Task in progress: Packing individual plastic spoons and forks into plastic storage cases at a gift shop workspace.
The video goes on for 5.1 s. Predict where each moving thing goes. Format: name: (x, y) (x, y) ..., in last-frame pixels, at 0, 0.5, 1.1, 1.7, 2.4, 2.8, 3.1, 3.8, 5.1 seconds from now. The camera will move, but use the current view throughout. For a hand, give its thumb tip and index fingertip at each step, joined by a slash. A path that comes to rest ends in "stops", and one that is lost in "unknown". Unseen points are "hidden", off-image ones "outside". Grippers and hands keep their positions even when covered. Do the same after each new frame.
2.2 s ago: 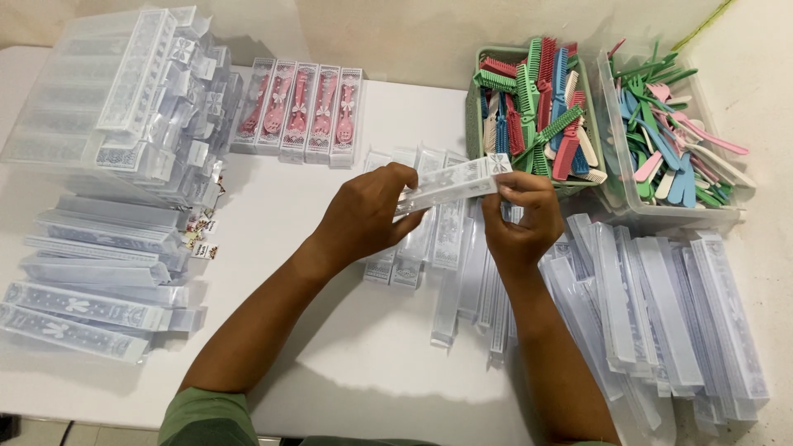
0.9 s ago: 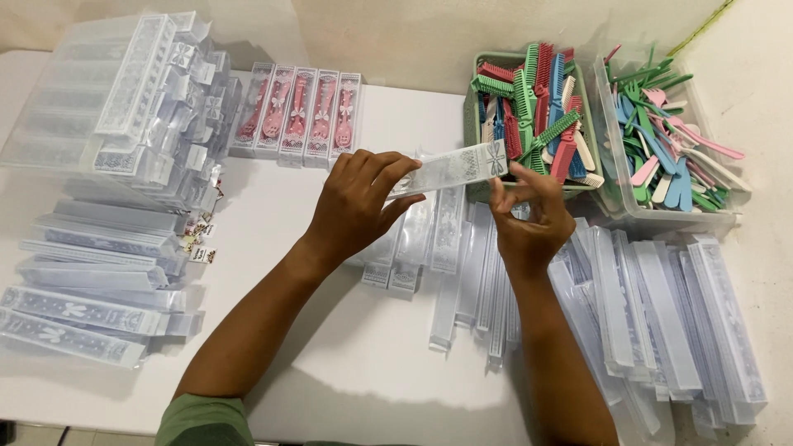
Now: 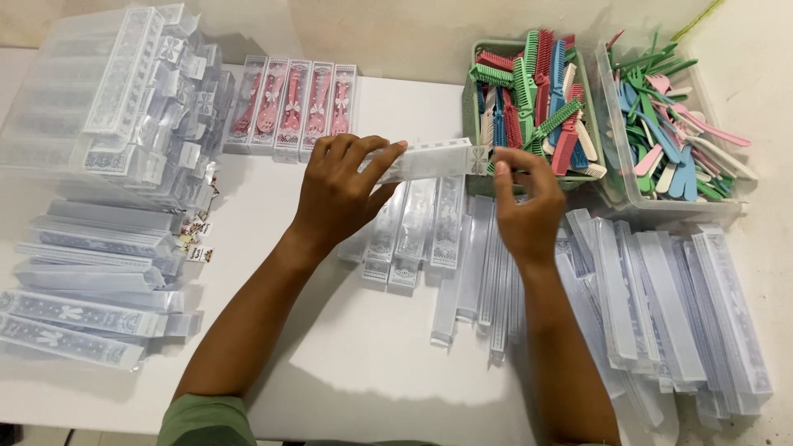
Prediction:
pink plastic fork: hidden hidden hidden hidden (670, 85) (657, 93) (540, 143) (469, 175) (398, 170)
right hand: (496, 165)/(497, 155) (708, 130)/(700, 113) (675, 120)/(672, 99) (668, 115)/(679, 118) (689, 109)/(686, 101) (618, 99)/(649, 96) (524, 150)/(558, 130) (499, 162)/(494, 155) (648, 99)/(647, 86)

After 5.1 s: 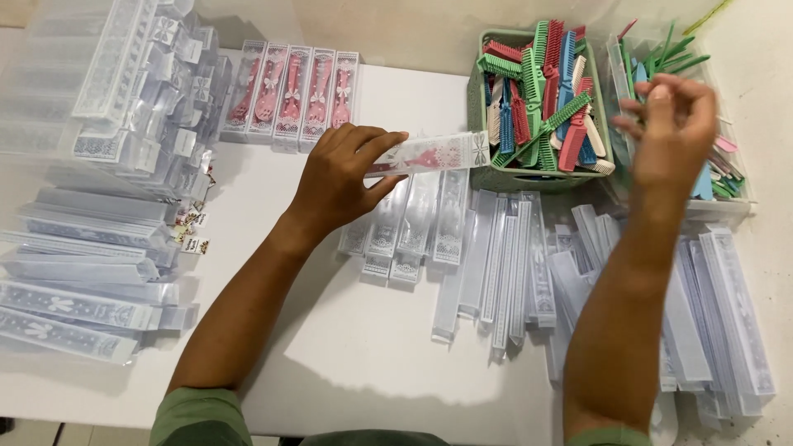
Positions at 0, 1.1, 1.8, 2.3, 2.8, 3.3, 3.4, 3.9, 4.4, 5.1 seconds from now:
clear plastic cutlery case: (411, 156) (411, 157) (410, 160) (412, 161) (413, 161) (413, 158) (412, 157) (413, 156) (419, 161) (427, 171)
pink plastic fork: (403, 162) (403, 165) (400, 168) (402, 168) (402, 168) (402, 166) (401, 165) (401, 168) (404, 170) (409, 178)
pink plastic spoon: hidden hidden hidden hidden (717, 123) (639, 82) (625, 91) (568, 129) (457, 157) (412, 176)
left hand: (403, 178)/(401, 136) (400, 181)/(401, 139) (401, 183)/(401, 141) (400, 184)/(402, 142) (402, 181)/(404, 141) (401, 180)/(403, 138) (402, 179)/(403, 138) (404, 179)/(401, 138) (410, 183)/(407, 144) (413, 191)/(414, 151)
right hand: (662, 93)/(661, 80) (721, 108)/(702, 93) (707, 101)/(705, 92) (680, 112)/(693, 98) (687, 109)/(709, 80) (674, 84)/(660, 48) (656, 72)/(654, 38) (602, 111)/(609, 93) (516, 145)/(510, 136) (490, 170)/(474, 158)

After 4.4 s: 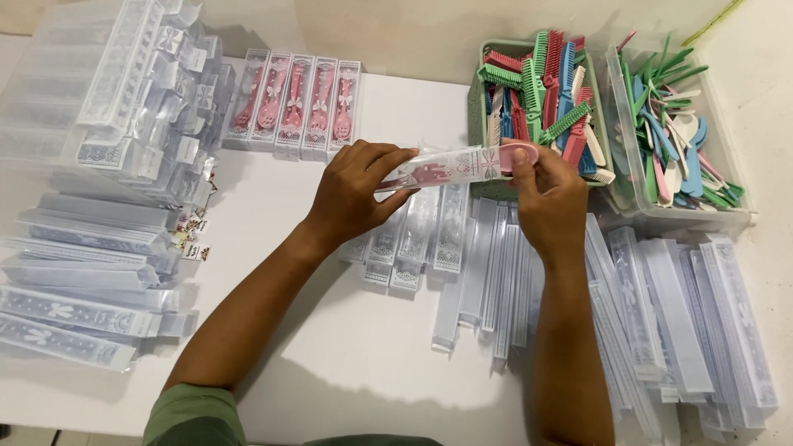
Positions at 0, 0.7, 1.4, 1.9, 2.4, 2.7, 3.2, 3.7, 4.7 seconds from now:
pink plastic spoon: (461, 166) (417, 184) (403, 172) stops
right hand: (518, 154)/(512, 145) (494, 178)/(477, 167) (633, 121)/(631, 106) (672, 102)/(679, 100) (704, 118)/(677, 105) (696, 120)/(670, 109) (676, 130)/(701, 124) (662, 110)/(688, 121) (669, 135)/(690, 142)

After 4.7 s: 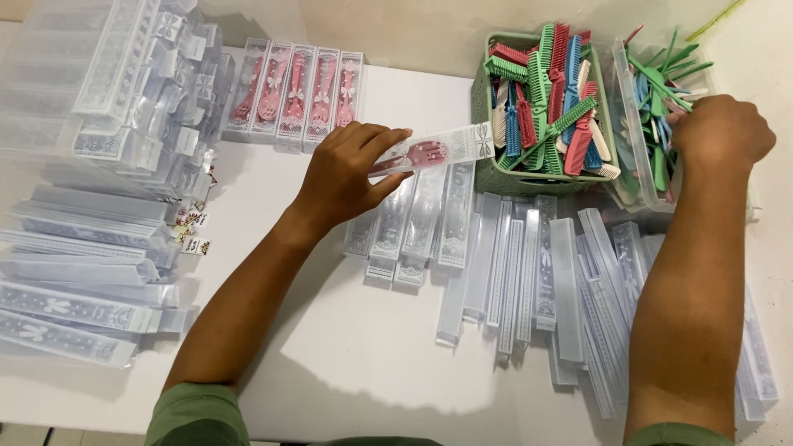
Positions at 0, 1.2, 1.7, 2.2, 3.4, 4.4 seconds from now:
pink plastic chopstick: hidden (578, 136) (515, 153) (462, 162) (435, 164) hidden
right hand: (674, 124)/(695, 132) (591, 126)/(588, 125) (571, 135)/(523, 150) (501, 158)/(515, 152) (503, 172)/(502, 162) (503, 171)/(482, 160)

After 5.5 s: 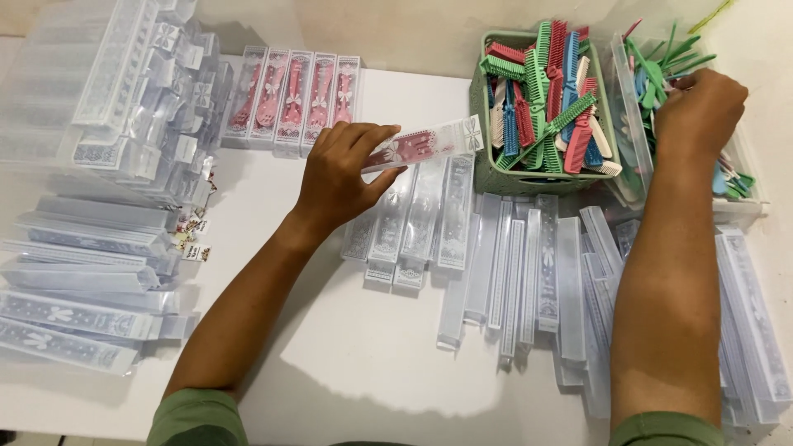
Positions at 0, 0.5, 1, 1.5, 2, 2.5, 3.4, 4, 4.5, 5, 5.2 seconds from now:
clear plastic cutlery case: (409, 147) (406, 149) (405, 146) (407, 139) (404, 136) (406, 152) (423, 167) (426, 158) (426, 159) (428, 158) (429, 165)
pink plastic fork: (394, 154) (392, 154) (390, 152) (391, 147) (388, 145) (391, 159) (407, 172) stops
pink plastic chopstick: hidden hidden hidden (641, 19) (588, 121) (550, 143) (487, 173) (469, 162) (434, 168) hidden hidden
left hand: (399, 170)/(396, 130) (399, 172)/(395, 133) (396, 169)/(393, 129) (397, 166)/(391, 124) (396, 163)/(384, 121) (400, 171)/(396, 131) (418, 188)/(417, 145) (418, 186)/(417, 139) stops
right hand: (691, 101)/(680, 88) (677, 61)/(699, 72) (696, 63)/(685, 59) (661, 69)/(645, 30) (624, 111)/(606, 105) (573, 134)/(559, 133) (516, 162)/(542, 139) (519, 153)/(537, 117) (509, 165)/(518, 159) (497, 195)/(488, 164) (494, 179)/(490, 170)

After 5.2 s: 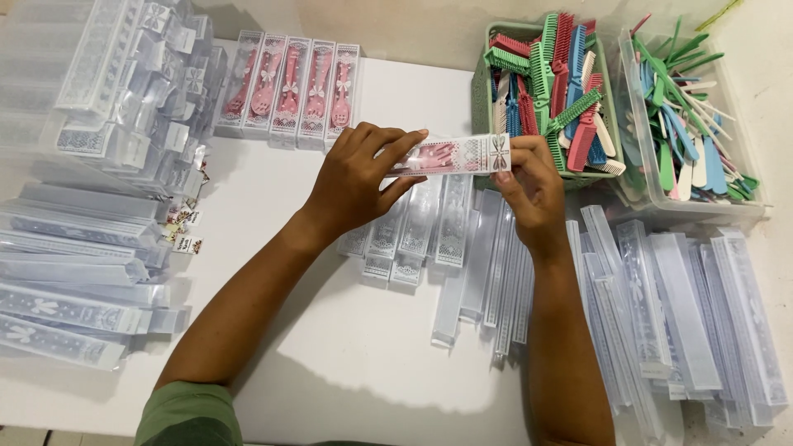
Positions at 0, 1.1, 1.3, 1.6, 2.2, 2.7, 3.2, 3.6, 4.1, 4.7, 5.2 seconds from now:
clear plastic cutlery case: (431, 157) (429, 154) (429, 156) (429, 156) (430, 154) (426, 155) (427, 101) (433, 91) (370, 67) (368, 96) (367, 98)
pink plastic fork: (414, 161) (413, 157) (414, 159) (412, 160) (413, 158) (412, 159) (422, 96) (431, 86) (368, 65) (368, 93) (366, 93)
left hand: (421, 179)/(422, 130) (422, 181)/(423, 132) (422, 183)/(425, 134) (422, 181)/(424, 134) (423, 181)/(424, 132) (418, 179)/(421, 131) (443, 189)/(442, 143) (440, 187)/(445, 143) (371, 136)/(370, 102) (370, 146)/(375, 130) (382, 195)/(356, 189)
right hand: (498, 173)/(493, 163) (498, 163)/(502, 156) (494, 164)/(509, 152) (495, 160)/(503, 153) (494, 160)/(508, 147) (498, 155)/(512, 129) (467, 181)/(472, 160) (456, 185)/(458, 165) (420, 238)/(411, 203) (425, 243)/(418, 208) (430, 232)/(420, 199)

